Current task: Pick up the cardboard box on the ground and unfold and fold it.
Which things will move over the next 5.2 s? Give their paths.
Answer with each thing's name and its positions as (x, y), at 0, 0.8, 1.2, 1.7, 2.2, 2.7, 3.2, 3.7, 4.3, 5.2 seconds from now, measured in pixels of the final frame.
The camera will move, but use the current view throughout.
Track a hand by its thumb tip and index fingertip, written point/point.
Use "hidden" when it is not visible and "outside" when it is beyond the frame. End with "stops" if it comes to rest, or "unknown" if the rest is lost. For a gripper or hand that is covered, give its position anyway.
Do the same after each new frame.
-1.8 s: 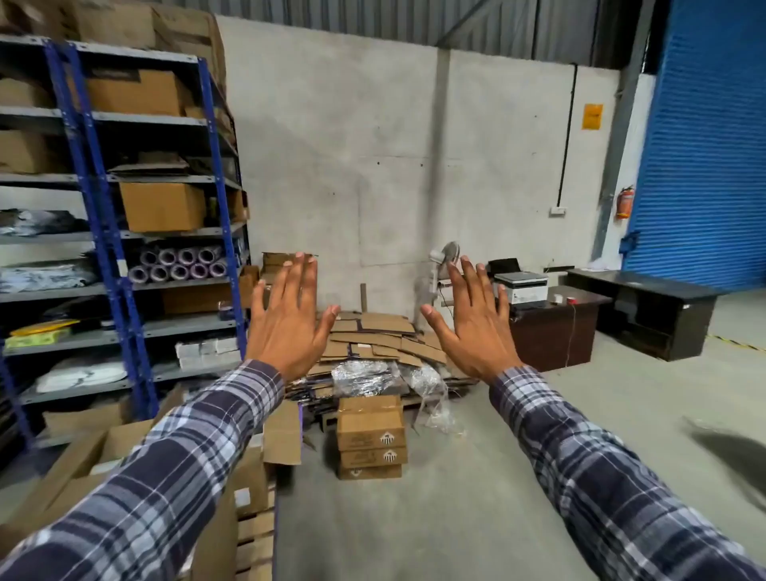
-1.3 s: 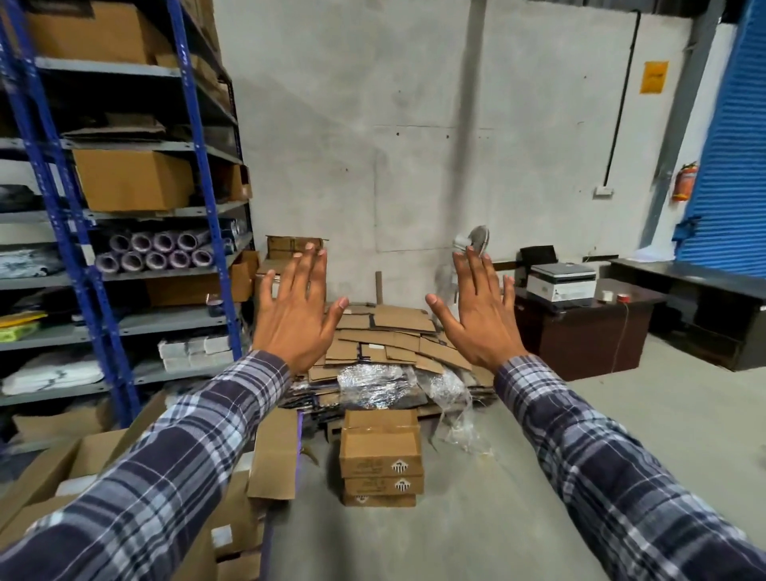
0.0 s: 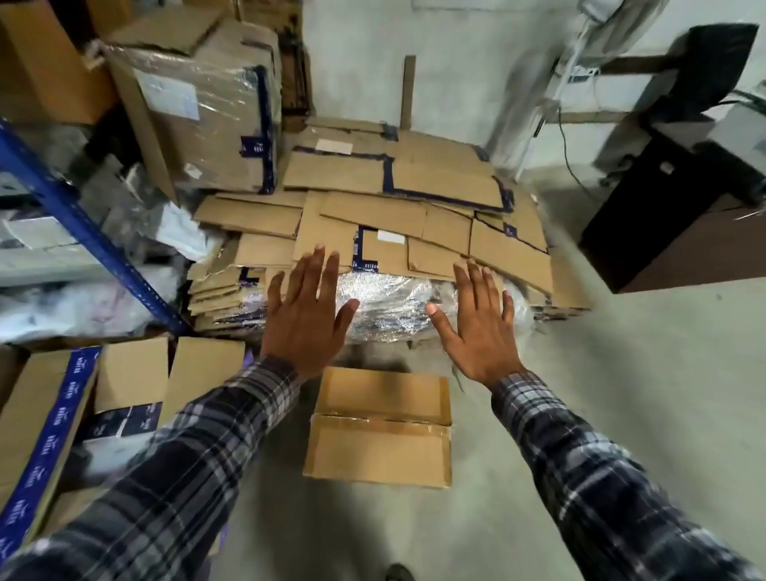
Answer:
brown cardboard box: (379, 426) (380, 429) (382, 426) (462, 434) (579, 536) (583, 573) (565, 567) (567, 571) (560, 574) outside
left hand: (353, 299)/(331, 255) (345, 411)/(339, 396) (348, 408)/(338, 386) (431, 410)/(419, 380) (557, 502)/(551, 472) (573, 540)/(571, 514) (566, 570)/(574, 552) (574, 579)/(564, 543) outside/(552, 559) outside
right hand: (433, 303)/(462, 263) (405, 407)/(426, 387) (412, 405)/(449, 396) (514, 427)/(563, 423) (653, 567)/outside outside outside (589, 580)/outside outside outside

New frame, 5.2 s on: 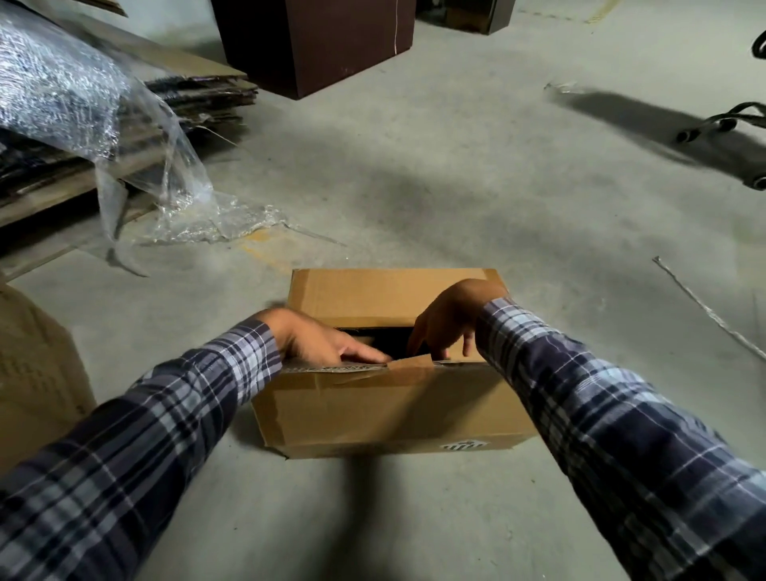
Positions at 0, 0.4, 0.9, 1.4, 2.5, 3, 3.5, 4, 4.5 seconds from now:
brown cardboard box: (393, 365) (393, 370) (405, 369) (415, 385) (445, 420) (485, 406) (453, 324) (435, 331) (452, 328)
left hand: (347, 391)/(388, 366) (371, 373)/(375, 372) (361, 378)/(382, 373) (275, 376)/(287, 356) (291, 313)/(301, 285) (231, 204)/(235, 205) (285, 255)/(284, 238) (286, 274)/(299, 210) (299, 270)/(319, 206)
right hand: (442, 368)/(424, 355) (438, 350)/(433, 331) (469, 376)/(453, 348) (543, 356)/(525, 318) (195, 505)/(272, 422) (298, 287)/(339, 294) (638, 238)/(626, 278) (320, 265)/(339, 185) (373, 310)/(355, 208)

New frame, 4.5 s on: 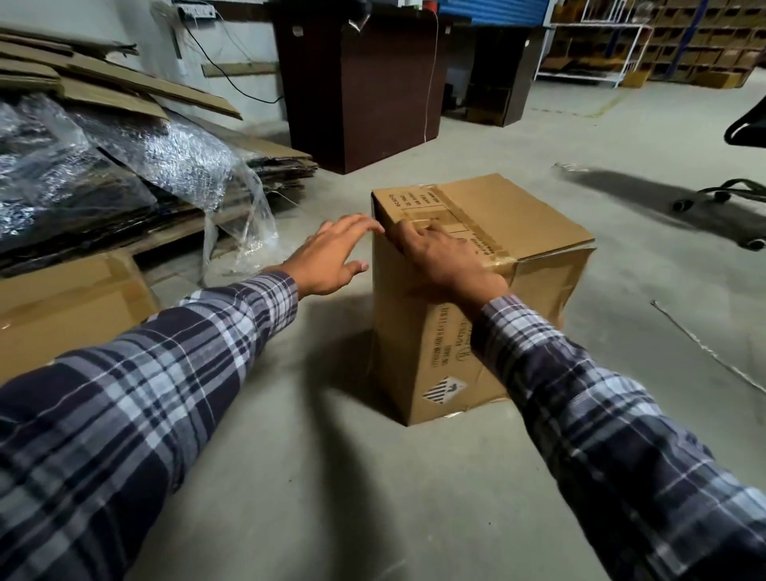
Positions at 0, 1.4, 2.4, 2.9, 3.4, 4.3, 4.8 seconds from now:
brown cardboard box: (461, 300) (471, 295) (472, 295) (471, 295) (464, 308) (447, 306) (456, 306)
left hand: (364, 265)/(380, 226) (400, 262)/(395, 226) (377, 329)/(374, 332) (386, 305)/(367, 300) (345, 295)/(358, 318) (337, 240)/(346, 255) (350, 252)/(369, 263)
right hand: (411, 286)/(403, 226) (416, 262)/(429, 218) (426, 263)/(432, 213) (409, 259)/(410, 220) (424, 301)/(414, 283) (384, 304)/(387, 226) (376, 304)/(364, 242)

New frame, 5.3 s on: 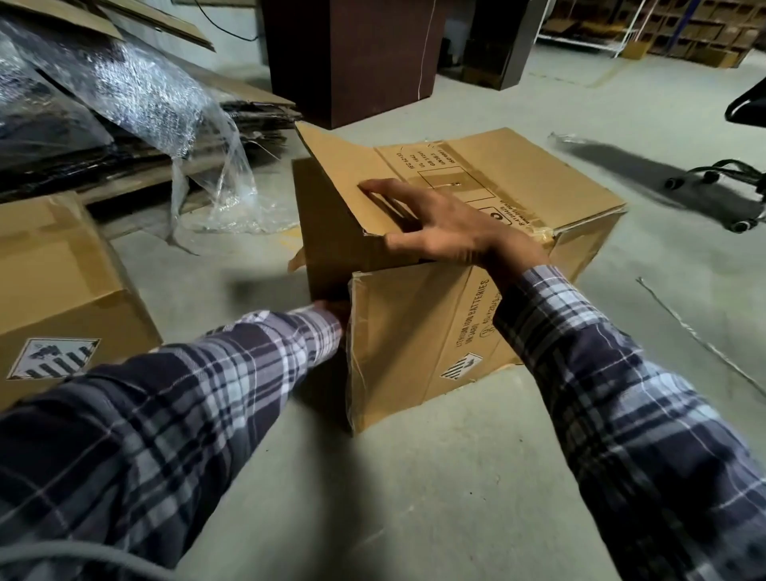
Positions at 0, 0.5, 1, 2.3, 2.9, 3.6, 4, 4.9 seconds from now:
brown cardboard box: (445, 273) (433, 264) (406, 272) (415, 256) outside hidden hidden outside
left hand: (344, 318)/(347, 316) (355, 319)/(353, 323) (342, 376)/(328, 365) (348, 280)/(337, 276) outside unknown
right hand: (383, 235)/(366, 182) (375, 200)/(377, 166) (367, 290)/(387, 254) (444, 286)/(449, 287) outside unknown

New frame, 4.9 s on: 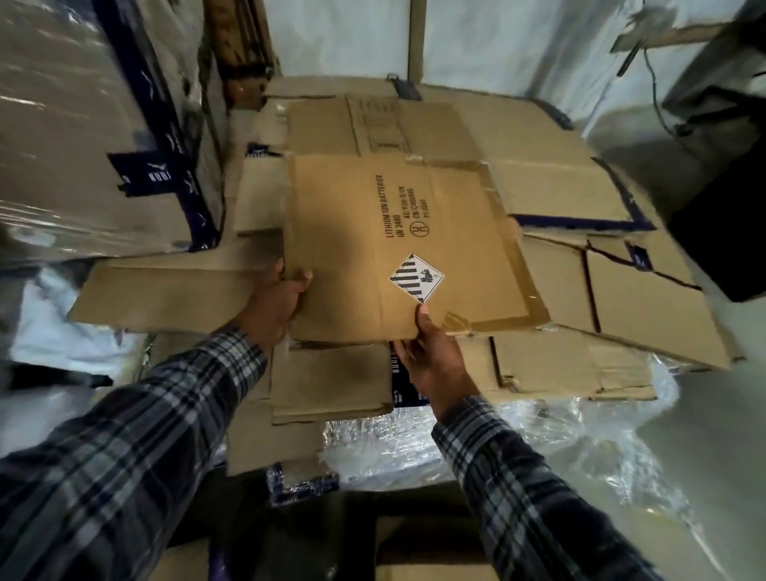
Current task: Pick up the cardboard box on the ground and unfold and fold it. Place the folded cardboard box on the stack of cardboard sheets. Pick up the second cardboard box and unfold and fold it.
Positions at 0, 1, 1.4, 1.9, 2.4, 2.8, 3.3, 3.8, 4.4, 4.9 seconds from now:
brown cardboard box: (397, 228) (420, 239) hidden hidden hidden hidden hidden hidden hidden hidden
brown cardboard box: (431, 573) (431, 573) (431, 573) outside outside outside outside outside outside outside
left hand: (314, 271)/(301, 258) (385, 435)/(366, 393) outside outside outside outside outside outside outside outside
right hand: (416, 312)/(409, 317) (468, 441)/(465, 414) outside outside outside outside outside outside outside outside

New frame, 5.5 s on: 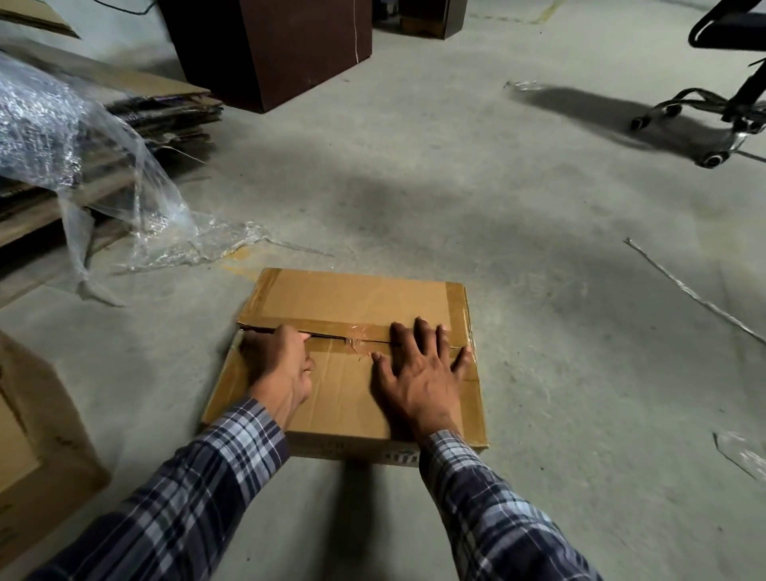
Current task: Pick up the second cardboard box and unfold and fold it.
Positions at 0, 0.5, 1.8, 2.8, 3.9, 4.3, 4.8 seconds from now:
left hand: (294, 348)/(282, 330) (326, 356)/(333, 343) (360, 344)/(362, 356) (330, 336)/(353, 353) (357, 358)/(351, 329) (359, 357)/(347, 328) (366, 346)/(347, 339)
right hand: (379, 351)/(399, 319) (376, 354)/(394, 321) (379, 359)/(399, 330) (383, 353)/(393, 308) (411, 310)/(429, 300) (395, 312)/(389, 274) (369, 309)/(363, 298)

